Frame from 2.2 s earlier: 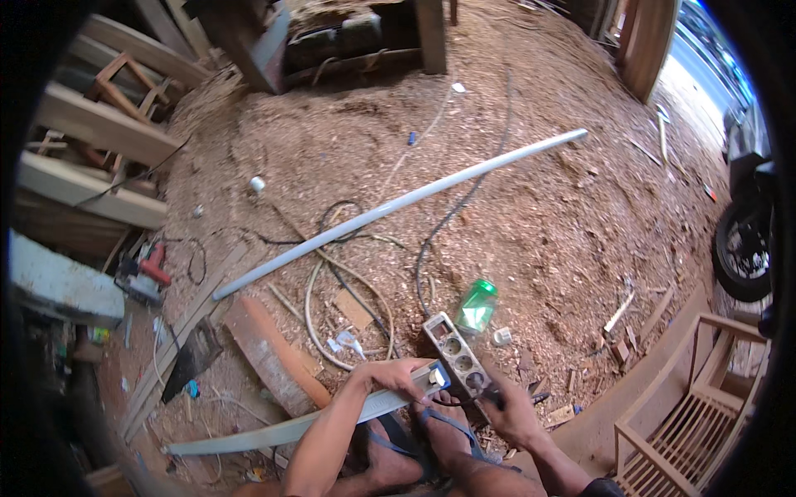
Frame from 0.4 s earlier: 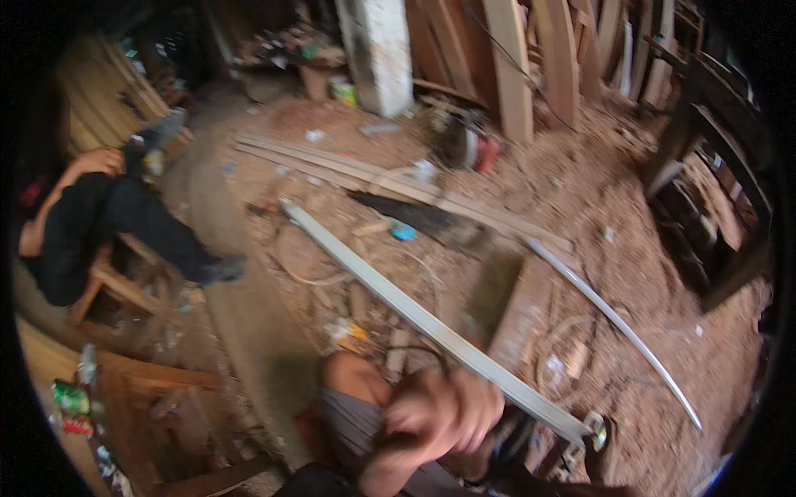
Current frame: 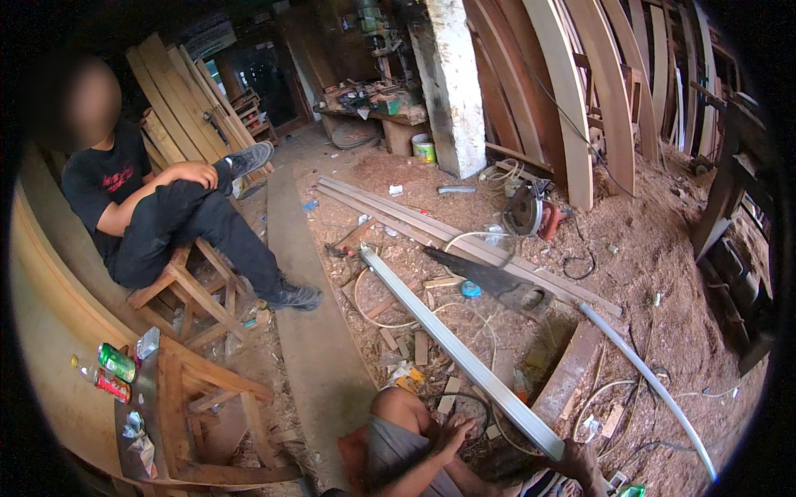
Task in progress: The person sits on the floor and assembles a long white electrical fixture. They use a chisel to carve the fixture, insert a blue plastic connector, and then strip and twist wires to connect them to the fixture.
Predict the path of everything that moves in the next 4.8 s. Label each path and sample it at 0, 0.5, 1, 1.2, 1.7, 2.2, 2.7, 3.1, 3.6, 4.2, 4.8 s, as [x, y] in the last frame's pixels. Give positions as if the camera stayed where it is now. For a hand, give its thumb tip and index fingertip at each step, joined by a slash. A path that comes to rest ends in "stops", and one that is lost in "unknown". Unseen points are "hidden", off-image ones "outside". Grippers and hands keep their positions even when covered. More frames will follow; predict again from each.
long white light fixture: [458, 352] [539, 390] [576, 423] [565, 437] [567, 428] [608, 424] [604, 450] [620, 465] [629, 483] [650, 471] [643, 463]
left hand: [473, 416]/[473, 416] [450, 327]/[459, 333] [486, 328]/[498, 336] [457, 333]/[476, 335] [506, 344]/[503, 361] [520, 339]/[549, 326] [535, 352]/[532, 360] [564, 407]/[563, 406] [590, 453]/[586, 458] [536, 413]/[538, 392] [543, 418]/[557, 395]
right hand: [542, 466]/[564, 443] [652, 495]/[661, 476] unknown

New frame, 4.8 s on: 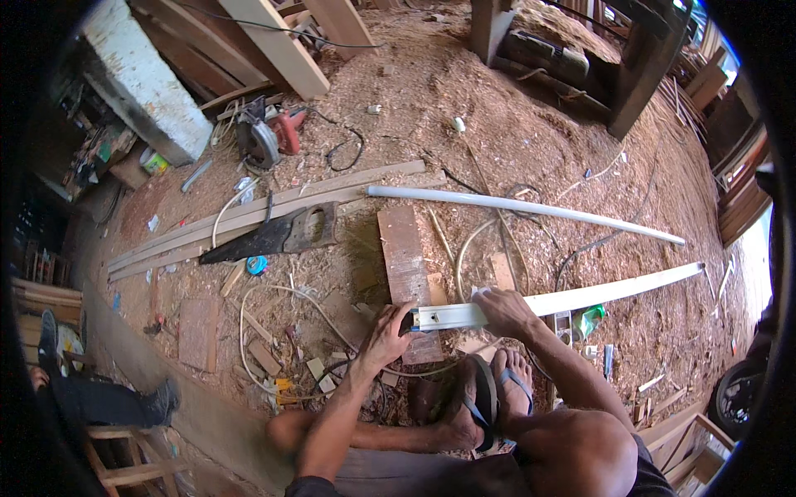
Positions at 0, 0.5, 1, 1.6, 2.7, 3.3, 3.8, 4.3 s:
long white light fixture: [578, 298] [581, 297] [597, 308] [595, 318] [594, 303] [584, 281] [571, 281] [571, 281]
cream electrical cable: [280, 288] [280, 288] [297, 286] [312, 280] [317, 282] [298, 287] [296, 293] [303, 297]
left hand: [423, 332]/[415, 301] [417, 347]/[412, 318] [429, 374]/[422, 344] [368, 352]/[368, 322] [386, 312]/[400, 305] [396, 365]/[397, 366] [415, 368]/[417, 370] [433, 376]/[434, 374]
right hand: [485, 318]/[476, 297] [488, 332]/[474, 304] [506, 353]/[489, 331] [506, 363]/[498, 340] [513, 340]/[500, 317] [496, 302]/[489, 282] [469, 347]/[465, 337] [442, 354]/[440, 364]

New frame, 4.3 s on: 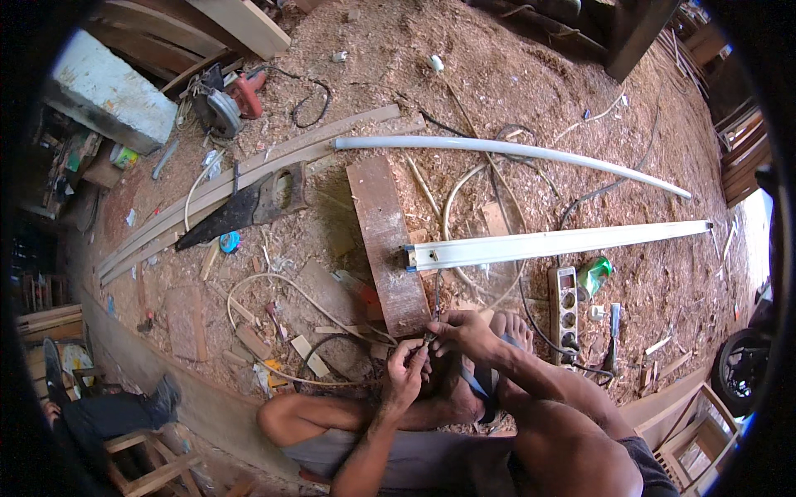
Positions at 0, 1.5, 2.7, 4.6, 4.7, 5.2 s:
cream electrical cable: [271, 276] [298, 271] [308, 271] stops
left hand: [425, 347]/[426, 344] [418, 344]/[416, 345] [408, 340]/[417, 345] [423, 342]/[434, 344] stops
right hand: [433, 323]/[432, 333] [428, 317]/[432, 331] [430, 340]/[424, 343] [430, 324]/[428, 333] [431, 323]/[428, 332] [442, 344]/[438, 339]

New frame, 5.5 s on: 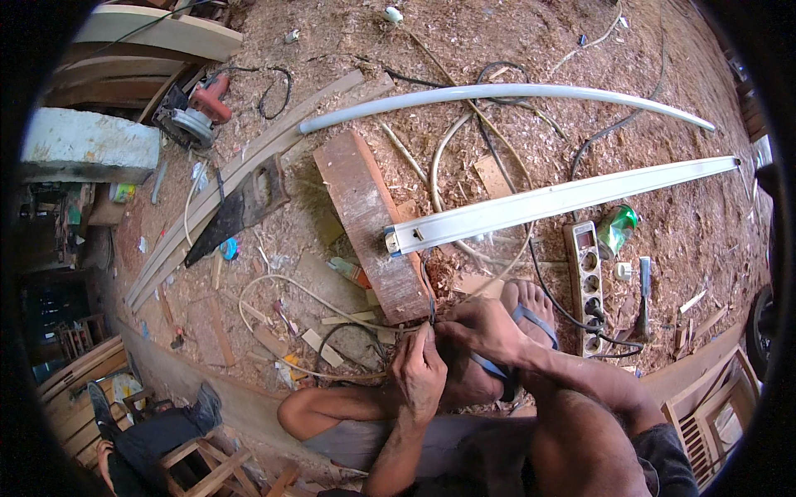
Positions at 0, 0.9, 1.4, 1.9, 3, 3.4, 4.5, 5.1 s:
left hand: [428, 332]/[427, 323] [426, 330]/[426, 321] [443, 338]/[442, 318] [429, 306]/[423, 302] [428, 305]/[434, 300] [442, 302]/[440, 304] [429, 331]/[434, 325] [436, 335]/[432, 328]
right hand: [444, 328]/[445, 324] [441, 322]/[440, 326] [455, 322]/[455, 315] [436, 318]/[439, 310] [441, 306]/[449, 303] [442, 310]/[446, 304] [423, 313]/[426, 317] [445, 332]/[433, 314]

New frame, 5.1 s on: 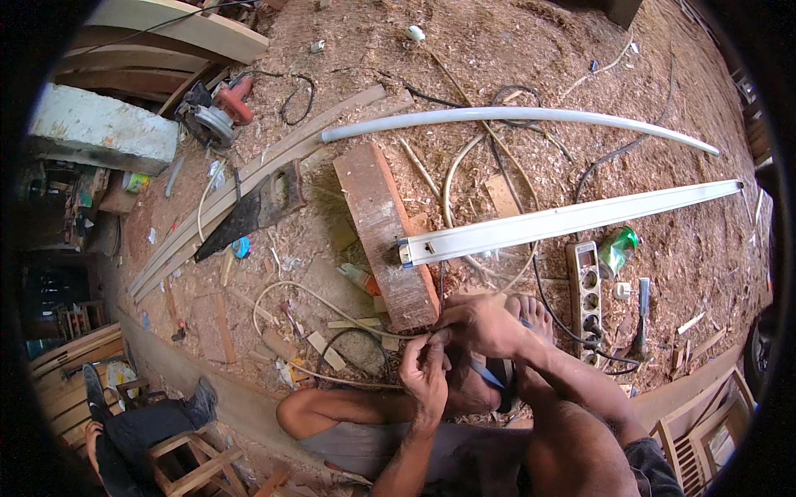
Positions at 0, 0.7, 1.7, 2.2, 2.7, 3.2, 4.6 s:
long white light fixture: [587, 215] [588, 220] [596, 241] [605, 253] stops
left hand: [440, 342]/[437, 335] [433, 344]/[426, 330] [457, 370]/[449, 355] [448, 372]/[450, 360] [444, 369]/[426, 354] [420, 358]/[414, 343] [412, 361]/[419, 358]
right hand: [449, 339]/[438, 321] [479, 355]/[462, 342] [462, 359]/[449, 335] [461, 363]/[437, 339] [463, 368]/[445, 355] [473, 369]/[462, 360] [450, 348]/[438, 338]

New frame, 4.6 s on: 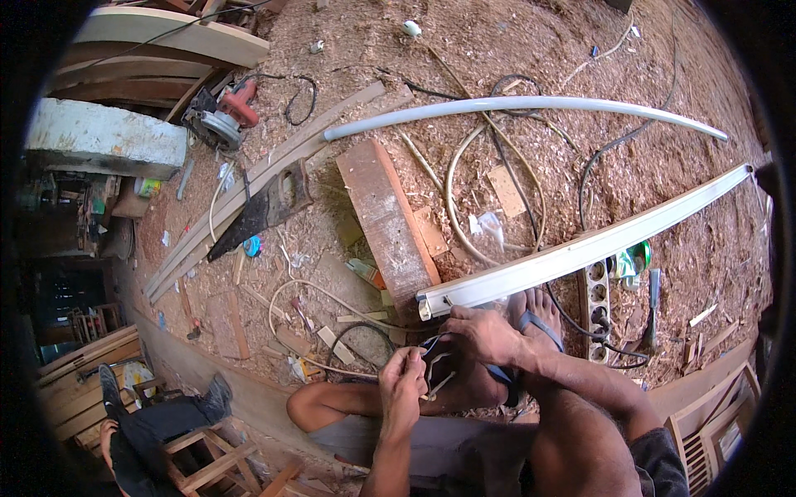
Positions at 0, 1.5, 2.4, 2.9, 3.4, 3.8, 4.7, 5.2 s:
left hand: [417, 353]/[424, 351] [424, 355]/[436, 359] [425, 355]/[439, 354] [442, 363]/[439, 359] [438, 364]/[441, 366] [436, 363]/[439, 365] [434, 365]/[430, 367] [433, 363]/[430, 363]
right hand: [456, 341]/[444, 331] [439, 347]/[437, 342] [459, 358]/[448, 344] [456, 359]/[453, 350] [456, 360]/[454, 351] [455, 359]/[449, 351] [464, 354]/[444, 346] [462, 360]/[445, 346]

